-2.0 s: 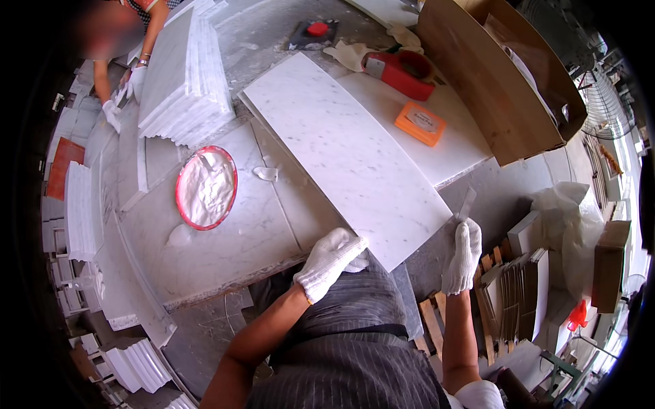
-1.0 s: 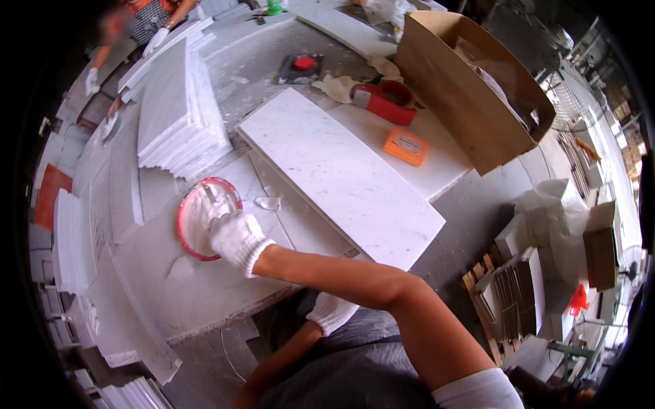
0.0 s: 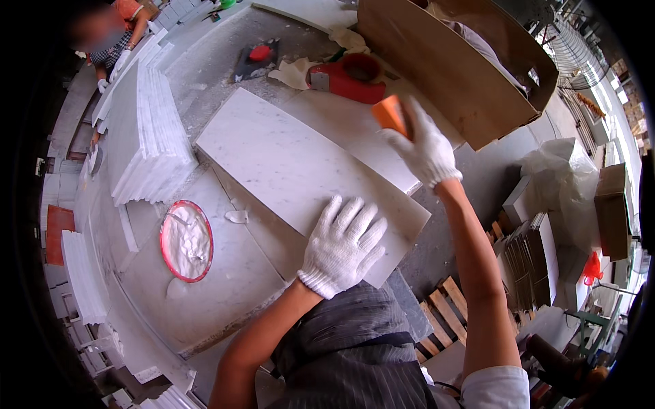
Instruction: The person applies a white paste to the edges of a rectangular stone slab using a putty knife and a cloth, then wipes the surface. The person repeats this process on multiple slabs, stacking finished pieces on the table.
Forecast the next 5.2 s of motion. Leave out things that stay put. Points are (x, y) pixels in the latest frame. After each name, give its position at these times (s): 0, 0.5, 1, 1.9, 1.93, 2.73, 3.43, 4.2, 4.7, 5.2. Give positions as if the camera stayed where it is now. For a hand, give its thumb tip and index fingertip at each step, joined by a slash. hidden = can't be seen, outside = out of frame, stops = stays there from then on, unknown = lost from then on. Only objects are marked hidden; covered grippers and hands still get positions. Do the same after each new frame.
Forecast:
white marble slab: (307, 176) (311, 179) (308, 182) (307, 173) (307, 173) (305, 172) (305, 173) (312, 168) (318, 178) (320, 172)
orange sanding pad: (393, 117) (441, 264) (432, 240) (438, 240) (437, 235) (426, 268) (451, 175) (422, 132) (428, 137) (428, 137)
left hand: (383, 248)/(380, 221) (406, 194)/(401, 159) (406, 191)/(402, 156) (409, 190)/(405, 157) (409, 190)/(405, 157) (409, 189)/(405, 157) (411, 189)/(406, 155) (406, 214)/(406, 180) (365, 325)/(367, 314) (363, 267)/(361, 272)
right hand: (387, 134)/(411, 98) (448, 259)/(449, 240) (429, 239)/(448, 215) (427, 249)/(457, 218) (426, 252)/(456, 220) (419, 273)/(447, 239) (447, 176)/(459, 164) (421, 144)/(432, 114) (427, 207)/(430, 182) (423, 210)/(426, 187)

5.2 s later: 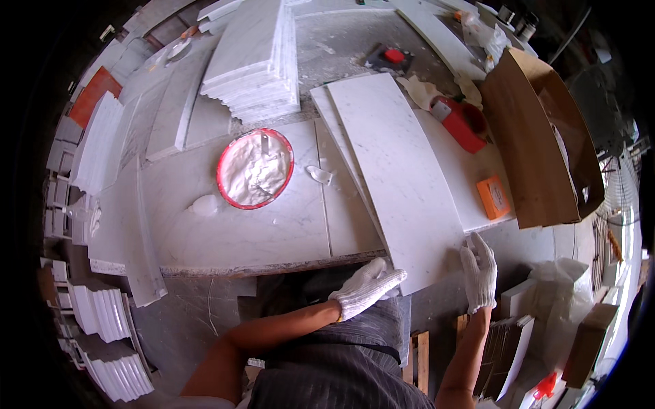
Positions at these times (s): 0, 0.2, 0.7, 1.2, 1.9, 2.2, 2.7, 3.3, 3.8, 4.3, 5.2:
metal putty knife: (262, 190) (262, 190) (262, 190) (262, 190) (262, 190) (262, 190) (265, 192) (270, 195) (276, 196) (280, 201) (465, 288)
small white squeeze bottle: (204, 206) (204, 206) (204, 206) (204, 206) (204, 206) (204, 206) (204, 206) (204, 206) (205, 207) (203, 214) (367, 256)
left hand: (403, 273)/(393, 279) (395, 268)/(393, 272) (402, 275)/(395, 276) (407, 266)/(394, 279) (374, 273)/(369, 278) (332, 261)/(334, 265) (326, 249)/(314, 250) (296, 246)/(288, 240) (216, 212)/(204, 199) (208, 211)/(200, 199) (377, 273)/(373, 240)
right hand: (465, 250)/(474, 234) (465, 249)/(475, 232) (467, 255)/(471, 242) (475, 246)/(483, 232) (513, 253)/(513, 247) (473, 259)/(479, 245) (276, 205)/(274, 182) (282, 195)/(284, 187) (290, 197)/(290, 192) (293, 207)/(296, 200) (472, 306)/(472, 299)

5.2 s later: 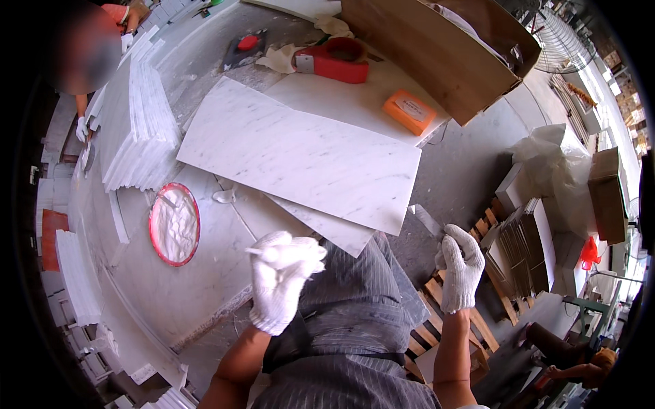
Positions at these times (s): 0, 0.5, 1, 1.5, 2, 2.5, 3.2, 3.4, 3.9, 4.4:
metal putty knife: (430, 223) (437, 208) (432, 224) (421, 232) (434, 222) (410, 212) (392, 226) (399, 222) (401, 204) (445, 193)
small white squeeze bottle: (287, 252) (316, 239) (349, 220) (347, 221) (345, 221) (329, 222) (332, 221) (332, 220) (333, 222) (323, 208)
left hand: (307, 263)/(287, 232) (340, 254)/(321, 225) (364, 239)/(359, 216) (364, 241)/(361, 221) (363, 240)/(360, 218) (351, 239)/(341, 213) (351, 238)/(341, 212) (351, 238)/(341, 212) (351, 239)/(340, 212) (334, 218)/(325, 186)
right hand: (448, 237)/(446, 229) (450, 224)/(450, 216) (448, 240)/(447, 230) (433, 252)/(437, 238) (439, 243)/(440, 227) (425, 228)/(421, 216) (414, 240)/(409, 230) (418, 237)/(414, 225) (419, 221)/(418, 209) (441, 212)/(437, 201)

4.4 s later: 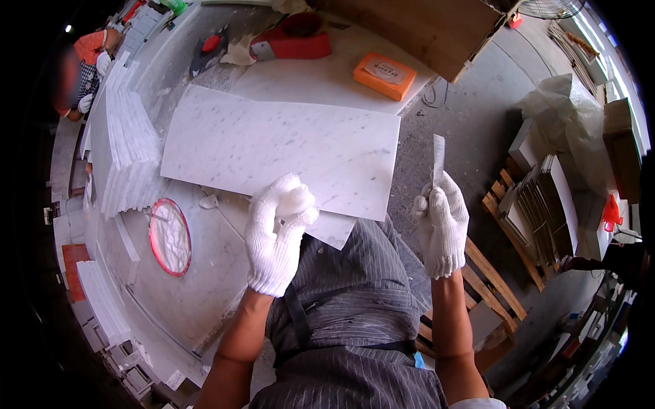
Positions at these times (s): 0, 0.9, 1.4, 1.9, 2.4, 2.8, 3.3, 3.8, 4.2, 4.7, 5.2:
metal putty knife: (438, 165) (450, 163) (448, 156) (448, 155) (447, 155) (448, 155) (471, 163) (297, 181) (190, 252) (192, 249) (196, 245)
small white squeeze bottle: (294, 202) (351, 191) (355, 192) (355, 192) (354, 192) (354, 193) (285, 214) (178, 305) (186, 284) (190, 282) (192, 284)
left hand: (309, 211)/(290, 178) (332, 199)/(349, 180) (330, 201)/(352, 182) (331, 202)/(354, 185) (339, 203)/(356, 185) (334, 203)/(356, 185) (306, 222)/(283, 197) (196, 296)/(182, 293) (203, 279)/(186, 271) (208, 280)/(190, 272) (203, 283)/(193, 274)
right hand: (435, 188)/(431, 174) (437, 180)/(430, 166) (435, 178)/(429, 166) (434, 178)/(427, 165) (434, 176)/(426, 165) (434, 177)/(426, 165) (456, 183)/(450, 173) (315, 215)/(312, 182) (202, 246)/(197, 239) (198, 243)/(198, 234) (205, 241)/(205, 233)

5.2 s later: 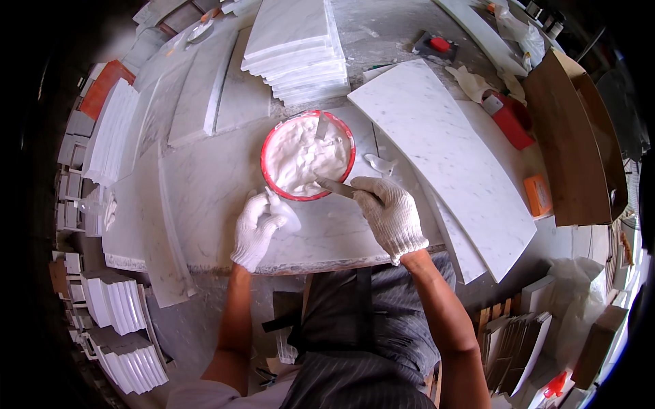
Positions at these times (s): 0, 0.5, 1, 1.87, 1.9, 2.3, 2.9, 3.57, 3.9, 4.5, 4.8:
white marble slab: (450, 158) (450, 158) (450, 158) (450, 158) (450, 158) (450, 158) (450, 158) (450, 158) (450, 158) (448, 178) (450, 179)
metal putty knife: (339, 188) (475, 270) (506, 281) (508, 285) (508, 284) (515, 281) (530, 270) (525, 287) (516, 264) (505, 249) (507, 246)
left hand: (280, 219)/(275, 202) (266, 216)/(258, 193) (259, 210)/(253, 200) (263, 207)/(256, 195) (263, 208)/(257, 196) (266, 210)/(258, 204) (353, 250)/(356, 233) (480, 306)/(500, 270) (476, 333)/(496, 303) (470, 264)/(485, 244) (472, 263)/(486, 243)
right hand: (359, 195)/(357, 186) (488, 287)/(486, 277) (509, 302)/(513, 292) (509, 304)/(516, 294) (509, 304)/(516, 294) (515, 301)/(519, 289) (526, 292)/(527, 279) (523, 306)/(519, 294) (514, 284)/(515, 274) (511, 270)/(515, 258) (512, 267)/(518, 256)

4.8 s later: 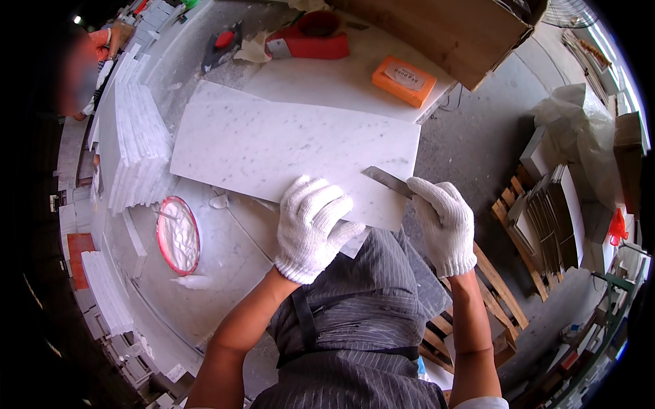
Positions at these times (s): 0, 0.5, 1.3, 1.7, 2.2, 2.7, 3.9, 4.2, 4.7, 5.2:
white marble slab: (295, 153) (296, 153) (295, 154) (295, 155) (296, 155) (294, 156) (280, 151) (279, 161) (277, 160) (155, 250)
metal putty knife: (389, 181) (386, 199) (387, 185) (445, 188) (406, 191) (398, 220) (420, 147) (386, 220) (402, 226) (438, 155)
left hand: (358, 226)/(348, 201) (360, 228)/(348, 202) (361, 227)/(348, 202) (361, 228)/(346, 204) (360, 227)/(346, 205) (361, 227)/(347, 203) (332, 257)/(342, 256) (312, 238)/(325, 231) (288, 230)/(293, 227) (195, 325)/(199, 318)
right hand: (418, 198)/(415, 181) (414, 219)/(408, 202) (417, 199)/(412, 183) (452, 208)/(444, 191) (409, 206)/(393, 191) (405, 223)/(396, 222) (429, 158)/(426, 158) (407, 225)/(402, 218) (414, 240)/(413, 235) (445, 194)/(434, 171)

